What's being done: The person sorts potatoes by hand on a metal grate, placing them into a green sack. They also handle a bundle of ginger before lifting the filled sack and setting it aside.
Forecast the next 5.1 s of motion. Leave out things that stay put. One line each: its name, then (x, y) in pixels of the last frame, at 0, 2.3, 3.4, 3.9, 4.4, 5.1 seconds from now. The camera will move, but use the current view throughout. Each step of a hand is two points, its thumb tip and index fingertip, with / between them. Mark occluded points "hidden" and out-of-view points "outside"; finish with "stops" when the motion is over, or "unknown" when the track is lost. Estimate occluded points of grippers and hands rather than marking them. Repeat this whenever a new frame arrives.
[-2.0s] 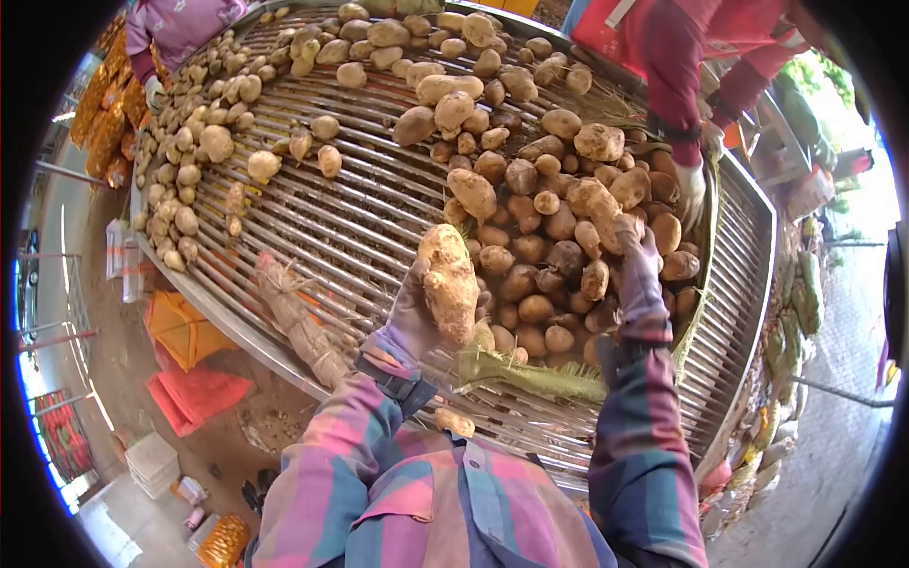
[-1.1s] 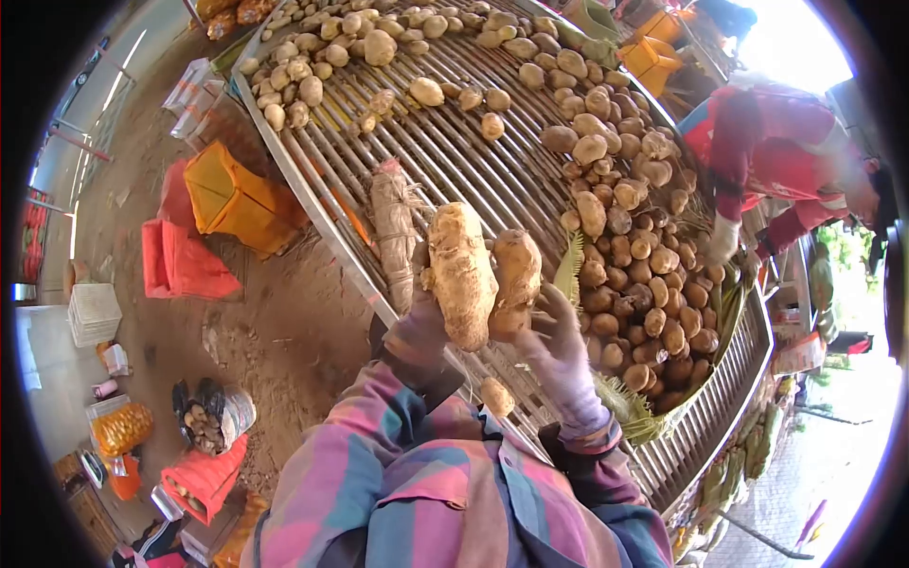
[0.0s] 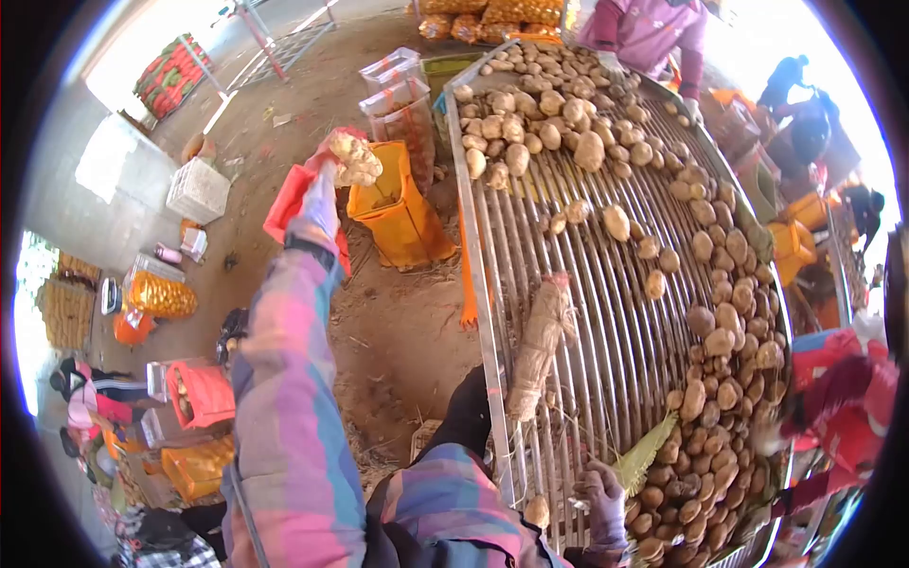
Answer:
small potato: hidden (578, 402) (432, 417) (413, 423) hidden hidden
oblong brown potato: hidden (681, 539) (602, 560) (565, 547) (548, 554) (567, 543)
left hand: (334, 173)/(333, 178) (578, 415)/(586, 399) (437, 422)/(436, 410) (419, 431)/(418, 425) (452, 433)/(445, 408) (490, 458)/(496, 450)
right hand: (592, 474)/(587, 468) (672, 547)/(692, 535) (613, 563)/(603, 553) (575, 550)/(570, 540) (556, 554)/(554, 546) (574, 553)/(571, 539)

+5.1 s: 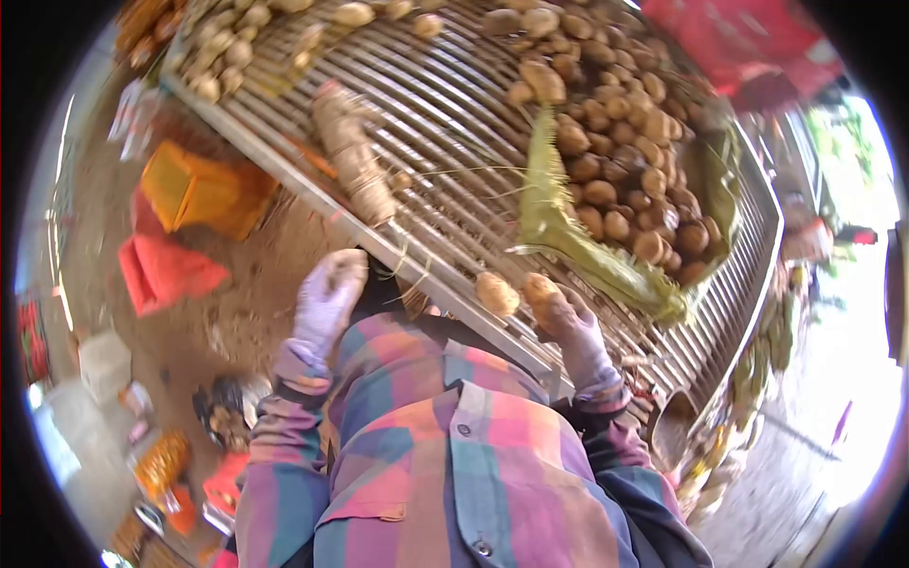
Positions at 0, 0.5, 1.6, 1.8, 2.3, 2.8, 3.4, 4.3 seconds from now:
green woven sack: (625, 220) (625, 220) (625, 220) (651, 203) (681, 197) (681, 197) (649, 218) (629, 205)
oblong brown potato: (541, 294) (498, 294) (399, 121) hidden hidden hidden hidden hidden
oval yellow potato: (496, 294) (469, 258) (350, 110) hidden hidden hidden hidden hidden
small round brown potato: hidden hidden hidden hidden hidden (596, 237) (469, 59) hidden
large oval tan potato: hidden hidden hidden hidden hidden hidden (699, 272) (647, 247)
left hand: (361, 269)/(361, 257) (481, 216)/(497, 225) (334, 89)/(367, 99) (350, 41)/(376, 47) (583, 271)/(590, 243) (606, 252)/(603, 235) (467, 64)/(466, 88) (633, 238)/(631, 228)
right hand: (557, 297)/(545, 288) (514, 312)/(524, 303) (631, 274)/(626, 268) (671, 281)/(681, 273) (692, 256)/(698, 257) (700, 234)/(709, 235) (675, 286)/(676, 293) (688, 258)/(686, 250)

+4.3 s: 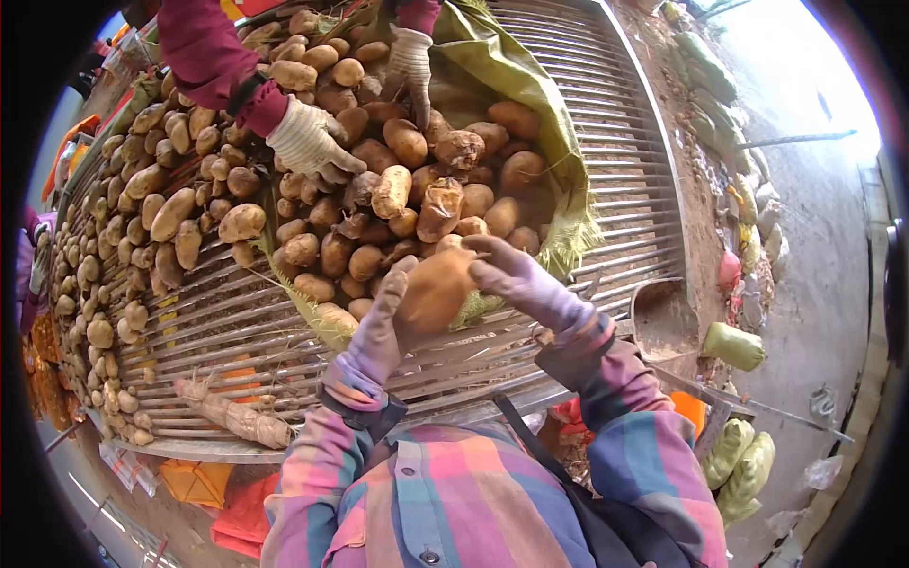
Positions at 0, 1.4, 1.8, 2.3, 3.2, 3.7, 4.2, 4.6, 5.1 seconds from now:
green woven sack: (447, 192) (447, 192) (447, 192) (447, 192) (420, 213) (415, 212) (380, 201) stops
large oval tan potato: (433, 293) (352, 335) (272, 414) (158, 538) hidden hidden hidden hidden hidden
round tan potato: hidden (403, 325) (309, 376) hidden hidden hidden hidden hidden hidden
pale oval potato: (337, 318) (337, 318) (337, 318) (337, 318) (337, 318) (337, 318) (311, 341) (262, 341) (140, 351)
small pale round potato: hidden hidden hidden hidden (451, 265) (451, 265) (451, 265) (312, 340) (173, 356)
left hand: (410, 305)/(408, 281) (312, 343)/(352, 320) (259, 431)/(268, 406) (174, 530)/(176, 517) (405, 386)/(399, 372) (368, 375)/(359, 367) (339, 354)/(306, 326) (271, 358)/(240, 345) (315, 339)/(294, 320)
right hand: (480, 261)/(482, 234) (400, 338)/(397, 319) (310, 381)/(310, 362) (321, 396)/(322, 392) (498, 334)/(501, 320) (436, 323)/(438, 295) (414, 313)/(435, 282) (297, 359)/(302, 326) (414, 305)/(420, 285)

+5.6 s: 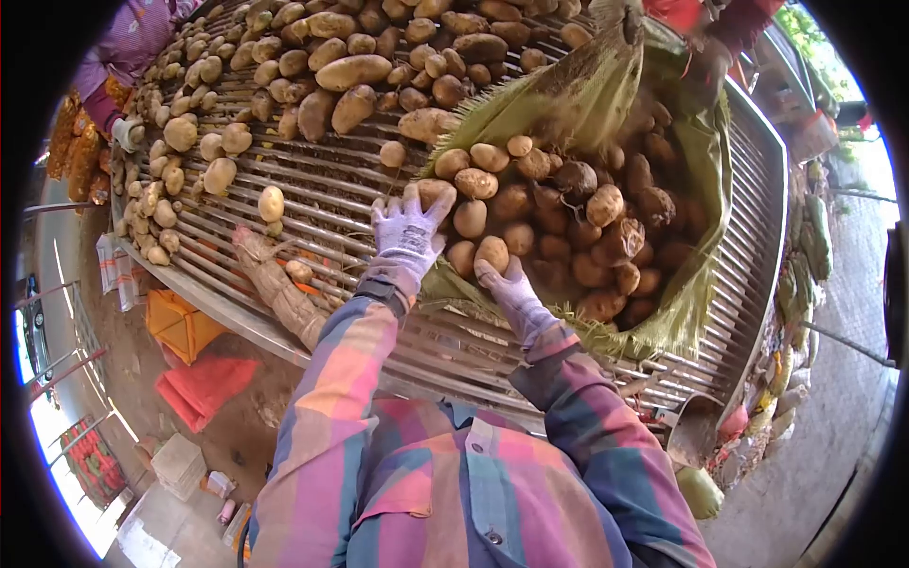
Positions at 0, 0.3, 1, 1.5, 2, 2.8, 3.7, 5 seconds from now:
green woven sack: (582, 199) (582, 199) (582, 199) (582, 199) (577, 206) (639, 231) stops
oval tan potato: (430, 195) (356, 170) hidden hidden hidden hidden hidden hidden
small tan potato: (491, 256) (399, 200) (341, 171) hidden hidden hidden hidden hidden
medium brown potato: hidden hidden (491, 240) (410, 228) (319, 218) hidden hidden hidden
smooth brown potato: hidden hidden hidden hidden hidden (664, 317) (613, 318) (406, 321)
smooth golden potato: hidden hidden hidden hidden hidden (750, 315) (750, 315) (642, 292)
left hand: (436, 240)/(446, 192) (319, 224)/(295, 210) (344, 179)/(320, 168) (456, 215)/(438, 178) (469, 285)/(465, 269) (577, 375)/(585, 349) (589, 310)/(591, 304) (400, 281)/(425, 294)
right hand: (470, 264)/(491, 246) (401, 244)/(417, 207) (471, 255)/(489, 225) (457, 177)/(459, 151) (342, 228)/(347, 198) (659, 338)/(661, 341) (660, 289)/(645, 288) (524, 309)/(509, 266)

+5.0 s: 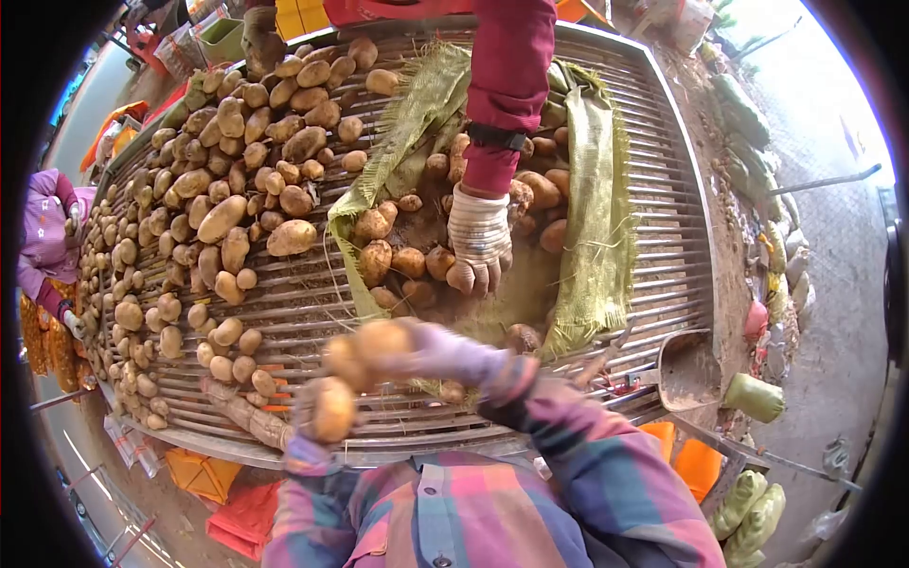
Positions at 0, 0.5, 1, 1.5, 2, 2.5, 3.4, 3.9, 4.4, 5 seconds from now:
green woven sack: (490, 227) (490, 227) (488, 220) (479, 220) (479, 219) (458, 230) (482, 260) (430, 286) (327, 366) (343, 376)
plump golden potato: hidden hidden (571, 187) (571, 187) (458, 225) (252, 264) stops
rough brown potato: hidden hidden hidden hidden (537, 188) (513, 187) hidden hidden hidden hidden
left hand: (306, 381)/(334, 382) (292, 351)/(298, 342) (389, 345)/(368, 337) (386, 366)/(383, 354) (389, 355)/(389, 351) (389, 362)/(383, 358) (443, 377)/(443, 357) (418, 395)/(403, 372) (275, 475)/(264, 455) (304, 448)/(295, 442)
right hand: (384, 370)/(375, 334) (522, 295)/(519, 288) (567, 247)/(576, 218) (555, 188)/(556, 163) (550, 180)/(549, 167) (533, 178)/(534, 169) (560, 349)/(555, 343) (407, 464)/(402, 450) (456, 273)/(426, 216) (449, 312)/(438, 298)

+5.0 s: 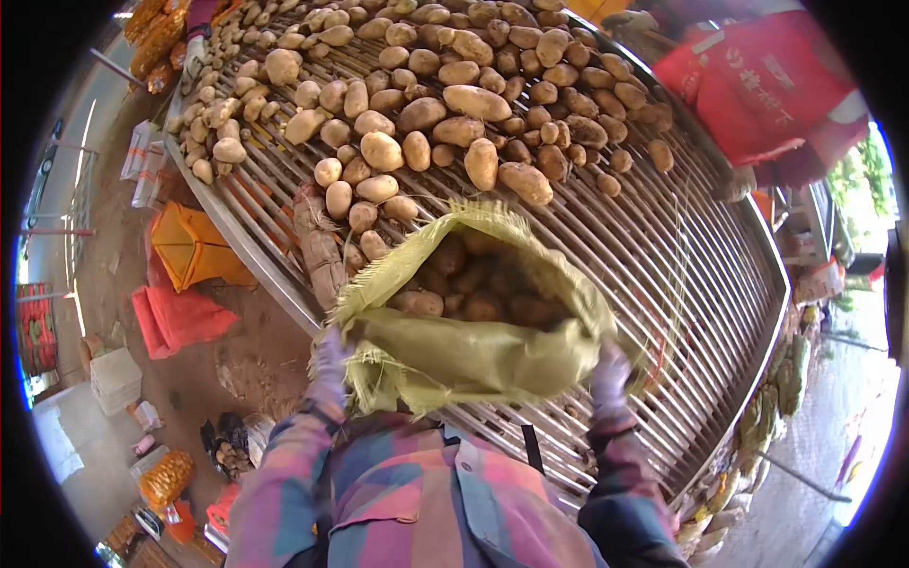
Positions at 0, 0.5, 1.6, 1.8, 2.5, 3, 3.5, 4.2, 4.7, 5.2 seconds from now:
green woven sack: (476, 319) (470, 322) (410, 371) (412, 374) (450, 352) (136, 345) (120, 359) (145, 331) hidden hidden
left hand: (351, 335)/(343, 321) (357, 316)/(354, 313) (342, 381)/(346, 374) (356, 368)/(370, 359) (407, 296)/(427, 289) (87, 326)/(76, 309) (118, 371)/(117, 368) (151, 355)/(151, 350) (171, 383)/(173, 383) (190, 358)/(197, 355)
right hand: (587, 348)/(593, 333) (549, 374)/(537, 364) (447, 407)/(462, 404) (421, 420)/(430, 417) (576, 434)/(605, 418) (179, 469)/(159, 438) (90, 314)/(90, 318) (156, 352)/(155, 343) (189, 343)/(196, 339) (235, 393)/(247, 391)

